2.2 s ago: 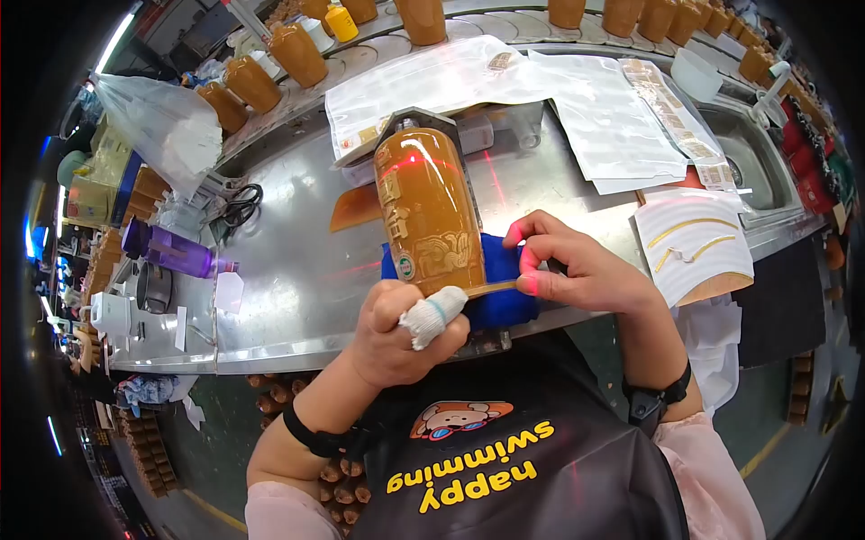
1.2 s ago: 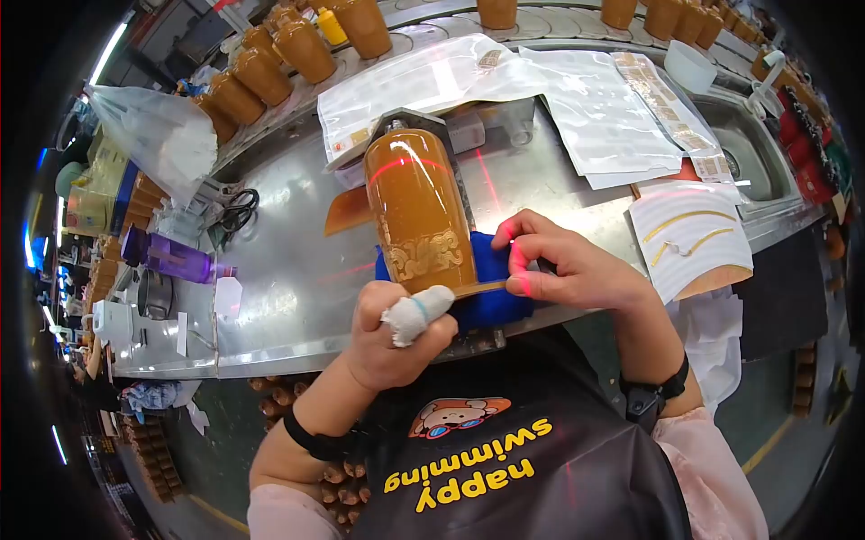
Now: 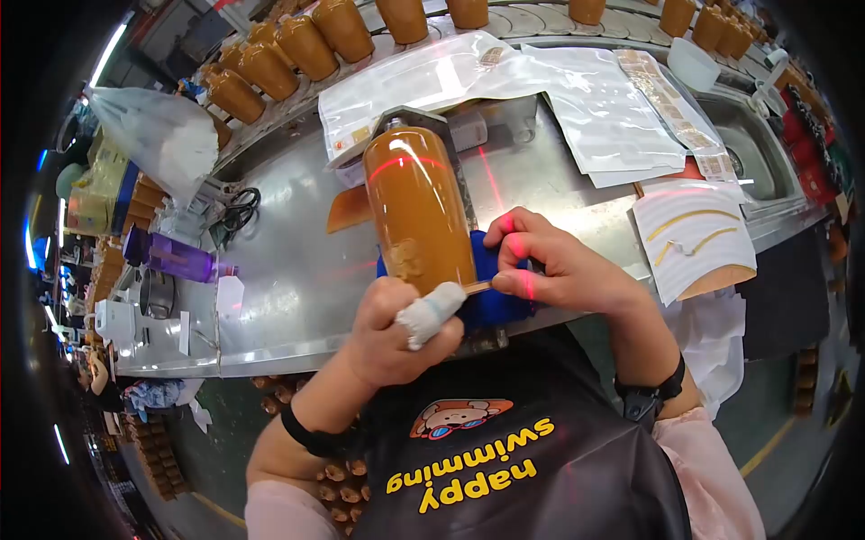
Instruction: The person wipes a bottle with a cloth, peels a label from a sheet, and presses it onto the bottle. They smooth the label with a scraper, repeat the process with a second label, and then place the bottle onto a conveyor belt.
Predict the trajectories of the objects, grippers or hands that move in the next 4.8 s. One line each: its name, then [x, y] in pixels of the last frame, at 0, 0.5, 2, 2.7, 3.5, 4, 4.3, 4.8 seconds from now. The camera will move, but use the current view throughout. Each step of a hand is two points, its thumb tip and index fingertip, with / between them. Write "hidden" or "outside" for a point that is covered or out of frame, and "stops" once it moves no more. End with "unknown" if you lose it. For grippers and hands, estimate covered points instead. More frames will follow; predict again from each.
thin gold decal strip: [474, 288] [479, 286] hidden [460, 295] [462, 293] [436, 300] [446, 297] [445, 295]
left hand: [437, 330]/[450, 330] [455, 320]/[470, 317] [455, 322]/[472, 322] [444, 300]/[447, 270] [451, 288]/[420, 237] [456, 286]/[420, 236] [413, 287]/[385, 234] [417, 291]/[375, 236]
right hand: [499, 287]/[517, 283] [495, 290]/[501, 281] [491, 290]/[505, 282] [484, 308]/[499, 285] [476, 300]/[499, 284] stops

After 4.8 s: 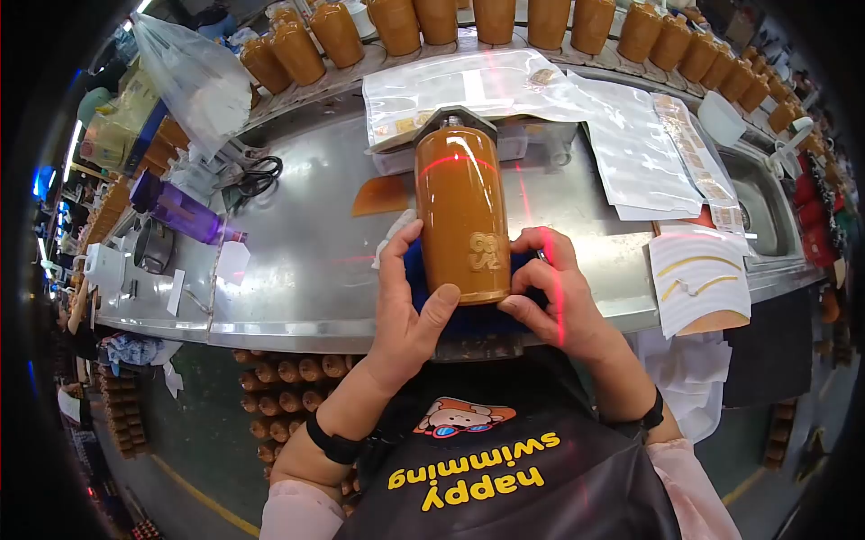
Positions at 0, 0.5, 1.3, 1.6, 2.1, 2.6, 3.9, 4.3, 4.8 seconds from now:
brown ceramic bottle with gold decals: [462, 216] [464, 215] [464, 211] [467, 214] [462, 214] [462, 215] [486, 215] [452, 222] [485, 210]
dark green scraper: [524, 259] [525, 259] [528, 259] [557, 271] [520, 289] [520, 289] hidden hidden hidden
small gold text decal: hidden hidden hidden hidden hidden hidden hidden [737, 222] [680, 152]
left hand: [453, 287]/[416, 226] [465, 290]/[414, 226] [479, 323]/[498, 322] [460, 315]/[455, 281] [475, 310]/[447, 240] [467, 299]/[423, 232] [449, 293]/[427, 220] [399, 279]/[395, 228] [444, 223]/[435, 186]
right hand: [502, 308]/[522, 293] [502, 308]/[522, 292] [509, 304]/[521, 285] [559, 263]/[557, 232] [520, 273]/[526, 251] [521, 275]/[524, 253] [716, 215]/[709, 193] [733, 212]/[735, 219] [694, 172]/[698, 165]

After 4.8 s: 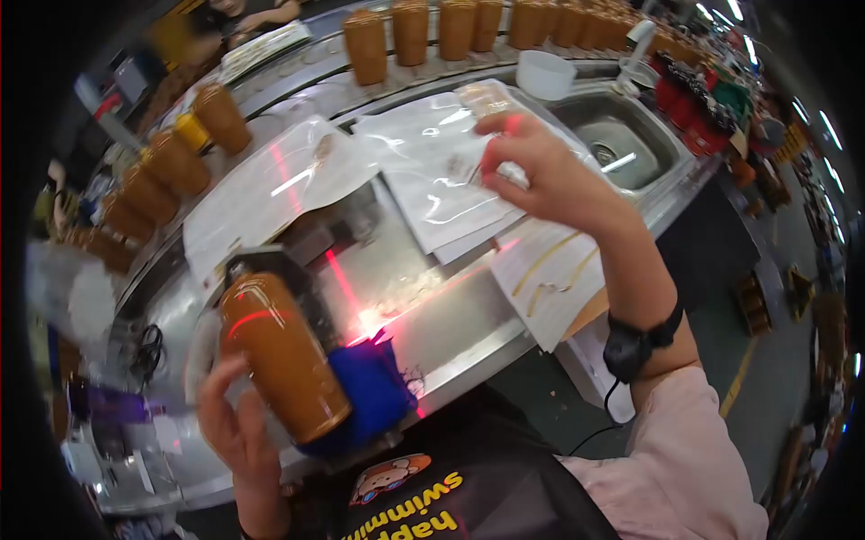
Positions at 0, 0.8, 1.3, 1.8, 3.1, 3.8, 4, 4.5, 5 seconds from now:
small gold text decal: [466, 169] [428, 150] [462, 139] [257, 352] [269, 343] stops
left hand: [253, 393]/[236, 357] [277, 392]/[268, 366] [331, 423]/[245, 373] [318, 437]/[239, 378] [256, 381]/[239, 342] [256, 384]/[236, 342] stops
right hand: [493, 181]/[494, 171] [437, 142]/[443, 140] [465, 137]/[471, 132] [256, 333]/[254, 317] unknown

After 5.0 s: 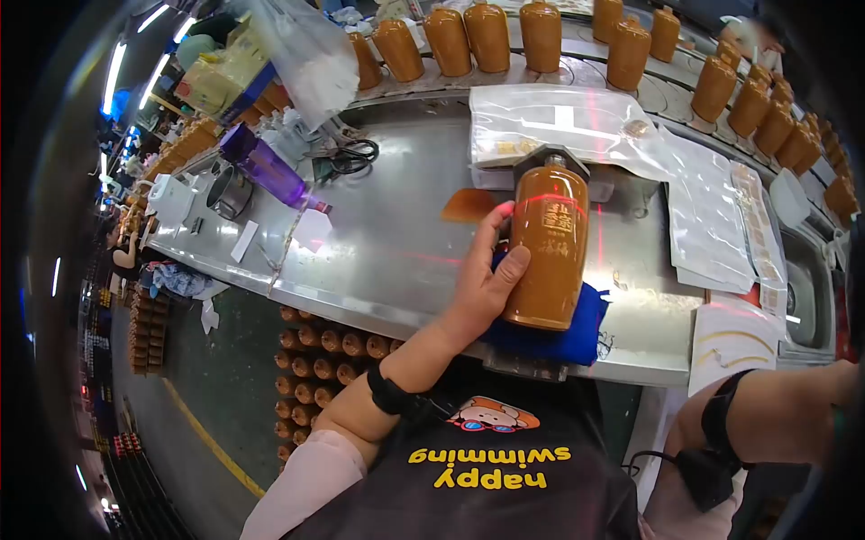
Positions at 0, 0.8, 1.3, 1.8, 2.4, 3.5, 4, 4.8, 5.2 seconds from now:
dark green scraper: hidden hidden [607, 246] [604, 242] [601, 245] [595, 243] hidden hidden [580, 216]
left hand: [525, 250]/[509, 206] [517, 246]/[506, 207] [554, 232]/[519, 182] [543, 224]/[520, 182] [540, 225]/[520, 181] [540, 223]/[518, 180] [540, 223]/[518, 180] [543, 224]/[516, 182] [547, 226]/[521, 182]
right hand: [676, 447]/[732, 375] [713, 492]/[797, 430] [565, 285]/[568, 225] [561, 280]/[565, 220] [562, 276]/[564, 222] [558, 279]/[558, 218] [573, 271]/[567, 209] unknown

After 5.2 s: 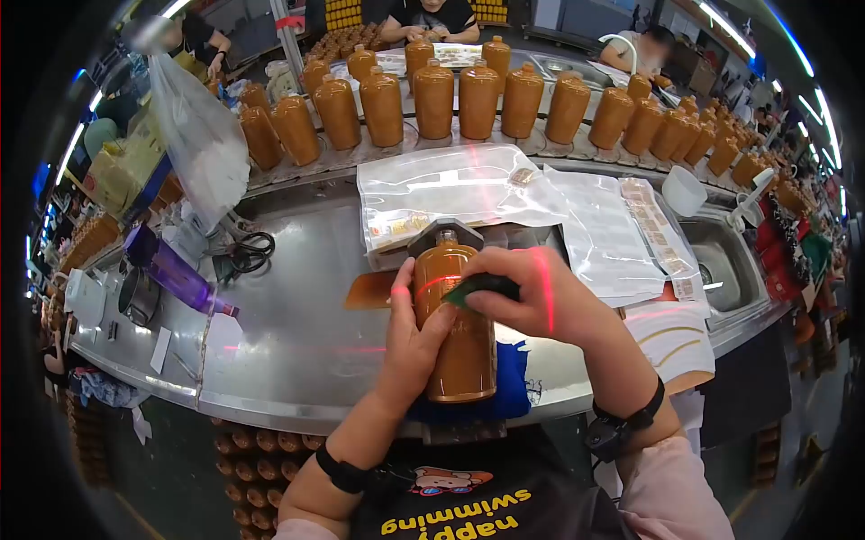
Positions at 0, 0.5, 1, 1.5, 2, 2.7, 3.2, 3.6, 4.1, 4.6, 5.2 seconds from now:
brown ceramic bottle with gold decals: [456, 321] [451, 316] [454, 319] [451, 319] [443, 356] [237, 283] stops
plain brown ceramic bottle: hidden hidden hidden hidden hidden [487, 114] [483, 106] [509, 238] [457, 318] stops
dark green scraper: [478, 289] [449, 341] [512, 291] [458, 243] [540, 314] hidden hidden hidden hidden hidden hidden
small gold text decal: [456, 289] [453, 300] [455, 304] [455, 300] [454, 352] hidden hidden hidden hidden hidden hidden
left hand: [448, 303]/[415, 263] [429, 365]/[392, 289] [448, 312]/[452, 260] [415, 243]/[440, 243] [400, 257]/[411, 261] [204, 246]/[197, 253] [221, 288]/[203, 260] [439, 278]/[409, 204] [436, 273]/[456, 277] [415, 276]/[446, 276] [366, 218]/[348, 217]
right hand: [477, 291]/[472, 265] [464, 364]/[464, 353] [508, 301]/[510, 283] [468, 259]/[462, 239] [538, 303]/[543, 283] [467, 90]/[461, 77] [488, 77]/[496, 73] [516, 137]/[524, 138] [489, 256]/[476, 244] [517, 173]/[534, 179] [489, 185]/[472, 181]

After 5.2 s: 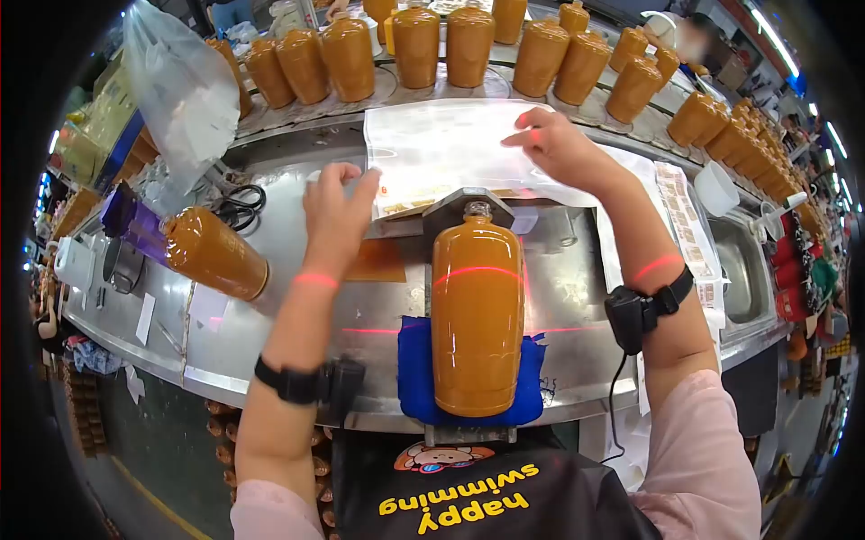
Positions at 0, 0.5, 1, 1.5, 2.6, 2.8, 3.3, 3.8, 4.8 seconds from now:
large gold character decal: [409, 192] [412, 189] [411, 183] [409, 184] [495, 152] [507, 141] [567, 274] [491, 315] [480, 306]
left hand: [376, 177]/[353, 173] [379, 177]/[356, 195] [376, 179]/[357, 194] [384, 183]/[362, 198] [460, 274]/[430, 201] [487, 418]/[468, 313] [481, 406]/[429, 319] [440, 354]/[414, 263] [474, 332]/[433, 249]
right hand: [528, 150]/[508, 143] [514, 160]/[524, 165] [520, 183]/[523, 182] [513, 186]/[515, 184] [496, 142]/[498, 134] [505, 131]/[512, 122] [602, 256]/[618, 251] [503, 279]/[526, 269] [479, 268]/[501, 253]

